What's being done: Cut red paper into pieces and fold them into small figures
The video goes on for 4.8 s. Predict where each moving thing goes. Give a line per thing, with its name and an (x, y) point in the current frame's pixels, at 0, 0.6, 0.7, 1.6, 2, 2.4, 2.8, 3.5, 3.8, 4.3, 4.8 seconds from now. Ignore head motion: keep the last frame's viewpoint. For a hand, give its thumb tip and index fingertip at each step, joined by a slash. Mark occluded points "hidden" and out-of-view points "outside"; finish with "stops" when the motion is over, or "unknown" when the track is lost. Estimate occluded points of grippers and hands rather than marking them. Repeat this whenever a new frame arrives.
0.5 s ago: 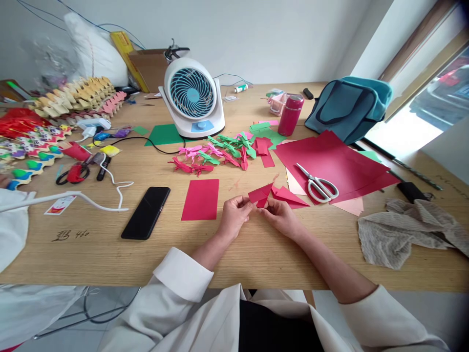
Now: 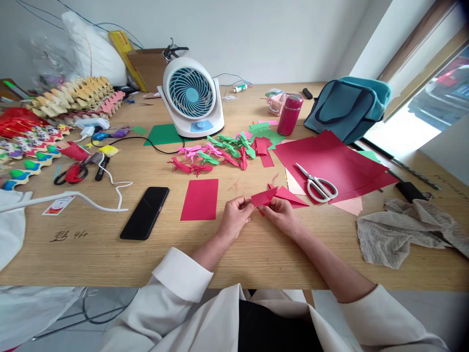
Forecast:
right hand: (258, 206)/(260, 211) (259, 204)/(260, 210) (259, 204)/(259, 209) (260, 204)/(259, 207) (259, 206)/(257, 208) (258, 208)/(254, 207) (257, 208)/(255, 206) (268, 204)/(268, 208) (266, 208)/(267, 212) (264, 210)/(266, 214) (262, 211)/(263, 214)

